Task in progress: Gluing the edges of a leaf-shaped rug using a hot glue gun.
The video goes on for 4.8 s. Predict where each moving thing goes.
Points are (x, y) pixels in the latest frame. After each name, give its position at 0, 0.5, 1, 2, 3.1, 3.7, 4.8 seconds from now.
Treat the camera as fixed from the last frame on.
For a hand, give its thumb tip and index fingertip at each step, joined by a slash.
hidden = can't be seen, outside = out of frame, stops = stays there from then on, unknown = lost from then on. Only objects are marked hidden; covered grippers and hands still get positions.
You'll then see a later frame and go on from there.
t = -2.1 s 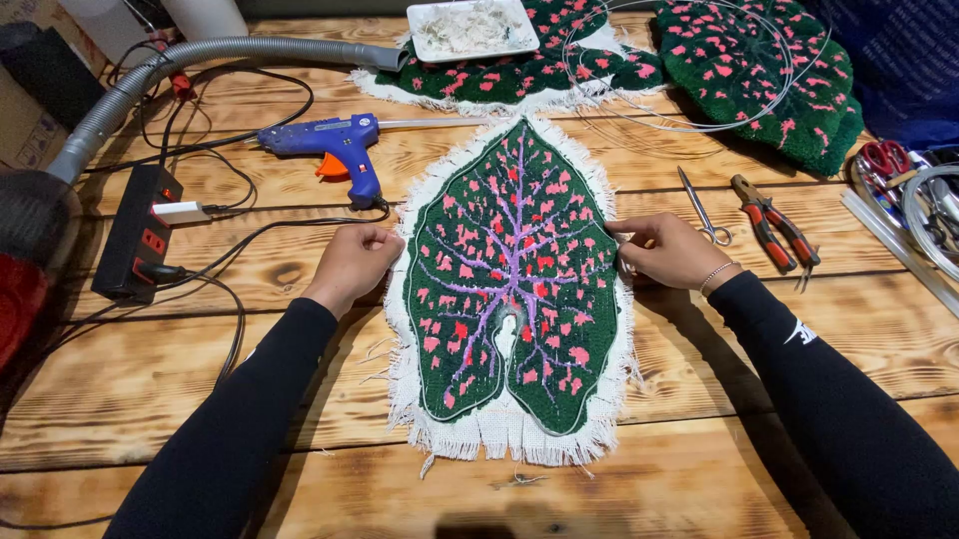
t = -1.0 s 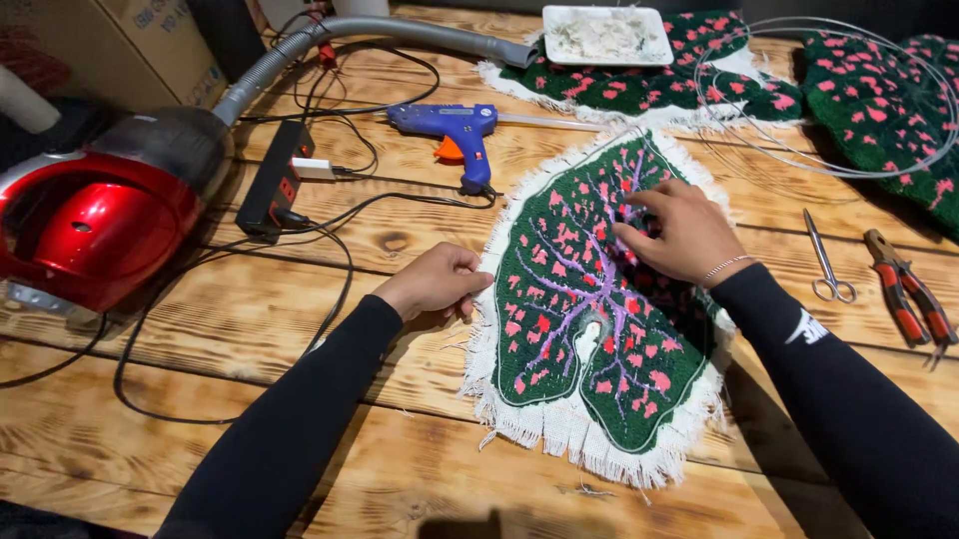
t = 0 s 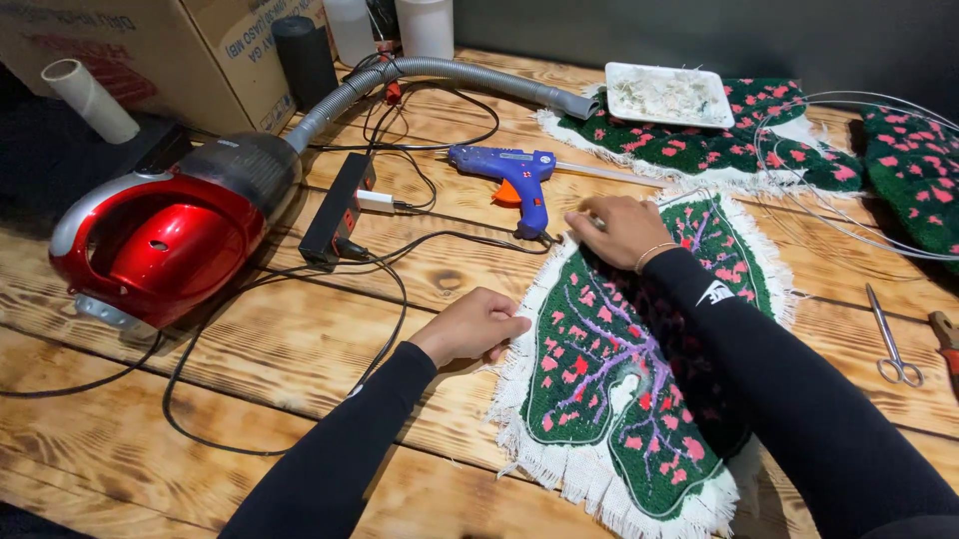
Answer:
green leaf-shaped rug with purple veins and white fringe: (647, 356) (621, 356) (668, 367) (680, 370) (679, 366) (675, 373) (671, 373)
left hand: (528, 324)/(515, 337) (520, 271)/(511, 266) (497, 327)/(469, 351) (504, 349)/(488, 359) (507, 338)/(508, 331) (508, 344)/(504, 339) (510, 346)/(508, 329)
right hand: (570, 219)/(581, 217) (643, 233)/(662, 260) (620, 286)/(626, 272) (563, 340)/(547, 315) (563, 368)/(555, 297) (560, 372)/(542, 308) (566, 374)/(533, 314)

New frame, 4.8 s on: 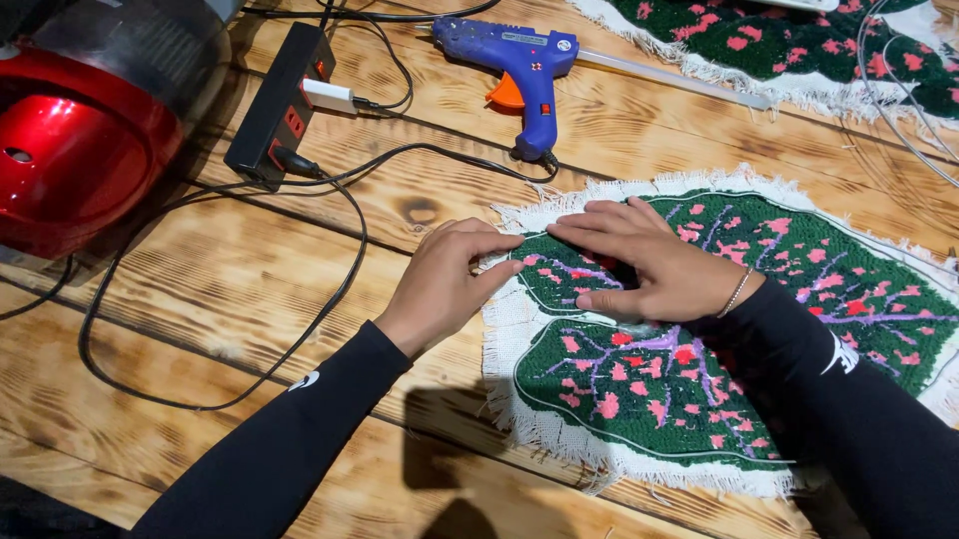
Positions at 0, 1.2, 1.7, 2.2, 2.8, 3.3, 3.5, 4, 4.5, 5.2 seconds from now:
blue hot glue gun: (517, 58) (517, 58) (517, 58) (517, 58) (517, 58) (516, 45) (524, 51) (651, 42) (737, 94) (766, 250)
left hand: (518, 269)/(516, 246) (544, 309)/(517, 251) (544, 301)/(519, 247) (545, 302)/(520, 244) (546, 303)/(521, 246) (547, 295)/(519, 238) (551, 297)/(523, 240) (552, 299)/(524, 244) (560, 302)/(533, 246) (561, 296)/(532, 245)
right hand: (582, 310)/(551, 230) (604, 302)/(572, 229) (569, 395)/(574, 316) (560, 426)/(572, 322) (591, 393)/(594, 299) (513, 92)/(560, 94) (536, 87)/(540, 101) (647, 131)/(639, 122) (732, 170)/(703, 162) (754, 302)/(737, 268)

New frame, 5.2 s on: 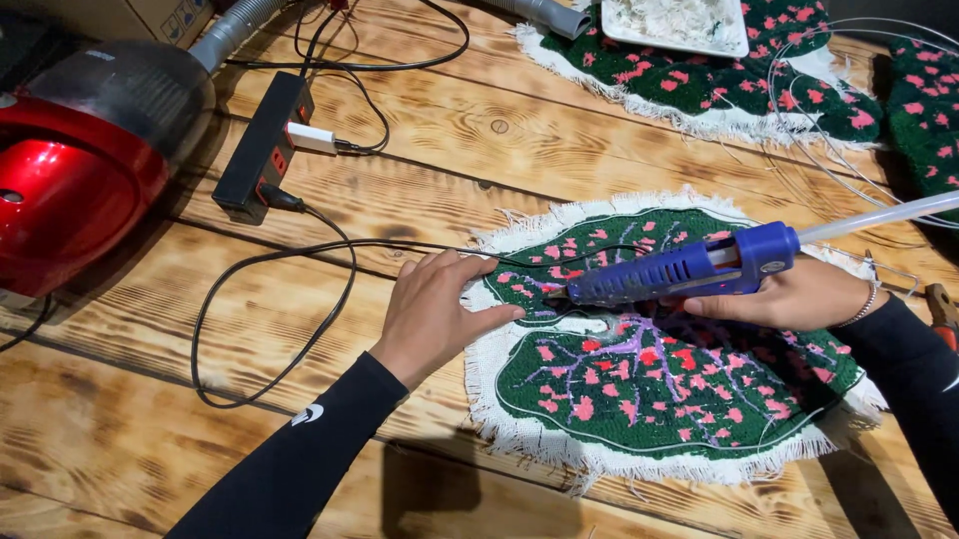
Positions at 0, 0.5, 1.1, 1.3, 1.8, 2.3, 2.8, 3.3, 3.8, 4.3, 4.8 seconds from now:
blue hot glue gun: (697, 269) (706, 265) (704, 264) (696, 273) (713, 259) (716, 251) (717, 255) (715, 256) (712, 256) stops
right hand: (691, 316)/(675, 285) (698, 303)/(702, 287) (696, 297)/(702, 286) (689, 310)/(690, 293) (713, 299)/(709, 285) (719, 286)/(731, 265) (717, 288)/(723, 273) (717, 292)/(726, 270) (715, 292)/(728, 271) (713, 293)/(725, 271) (710, 290)/(727, 263)

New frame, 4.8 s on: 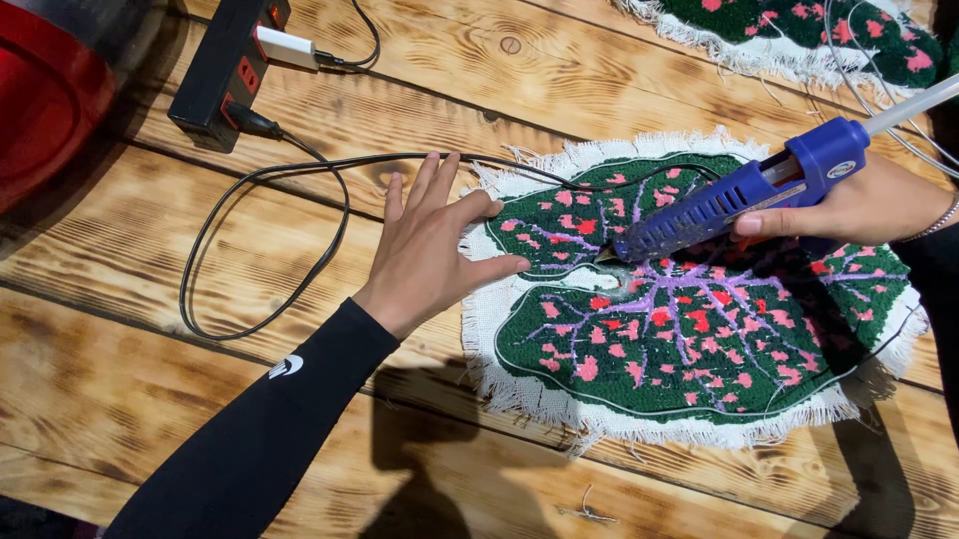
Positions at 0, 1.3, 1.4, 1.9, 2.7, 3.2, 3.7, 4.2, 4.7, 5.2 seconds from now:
blue hot glue gun: (749, 195) (737, 188) (739, 185) (730, 185) (729, 178) (718, 177) (712, 176) (704, 176) (694, 175) (692, 174)
right hand: (738, 238)/(758, 209) (725, 231)/(762, 207) (733, 231)/(758, 206) (731, 229)/(740, 207) (729, 221)/(746, 195) (718, 220)/(737, 207) (712, 219)/(732, 191) (702, 221)/(708, 198) (692, 221)/(684, 203) (694, 219)/(688, 200)

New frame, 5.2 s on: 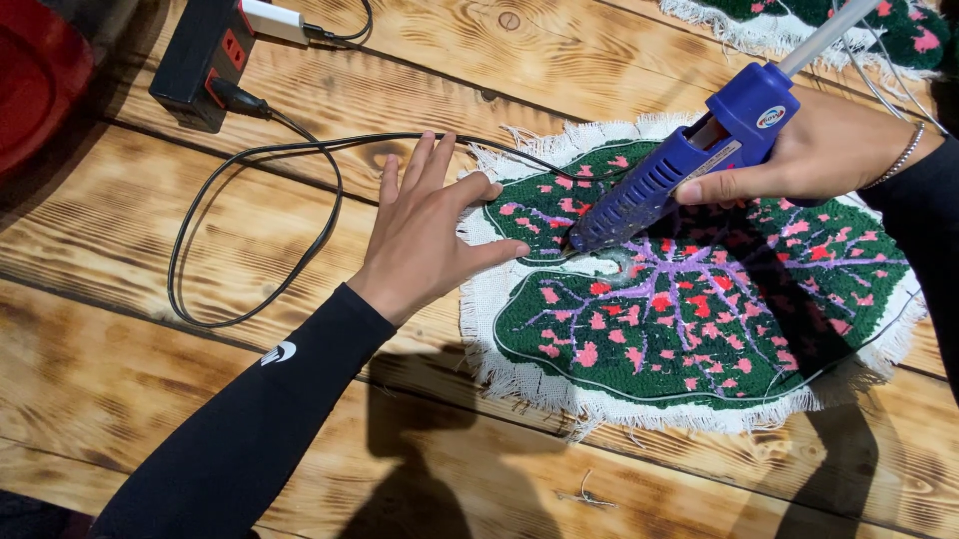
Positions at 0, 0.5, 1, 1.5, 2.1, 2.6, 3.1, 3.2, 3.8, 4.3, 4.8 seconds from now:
blue hot glue gun: (694, 160) (699, 158) (706, 156) (704, 155) (709, 153) (723, 151) (735, 152) (736, 153) stops
right hand: (695, 206)/(688, 186) (700, 205)/(691, 186) (704, 198)/(715, 181) (699, 201)/(707, 186) (708, 197)/(718, 179) (721, 197)/(737, 172) (732, 198)/(740, 165) (736, 200)/(758, 171) (746, 203)/(754, 178) (745, 202)/(757, 176) (741, 204)/(749, 178)

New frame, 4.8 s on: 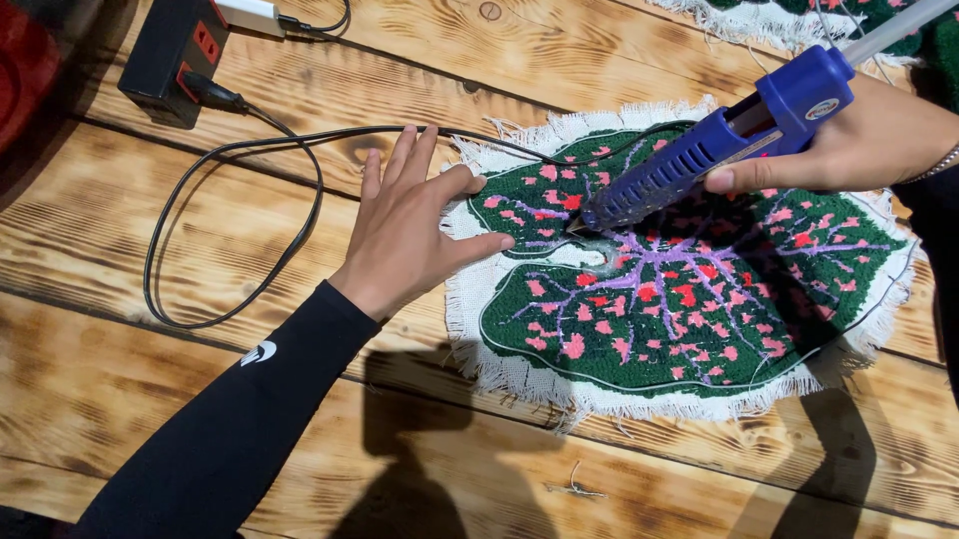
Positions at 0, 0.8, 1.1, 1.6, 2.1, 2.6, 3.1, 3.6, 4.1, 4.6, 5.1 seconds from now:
blue hot glue gun: (727, 144) (704, 145) (687, 142) (678, 146) (675, 149) (691, 169) (706, 214) (706, 225) stops
right hand: (726, 192)/(735, 166) (704, 194)/(706, 154) (688, 192)/(702, 161) (684, 198)/(690, 172) (678, 200)/(683, 177) (702, 223)/(712, 186) (706, 258)/(729, 222) (705, 266)/(722, 228) stops

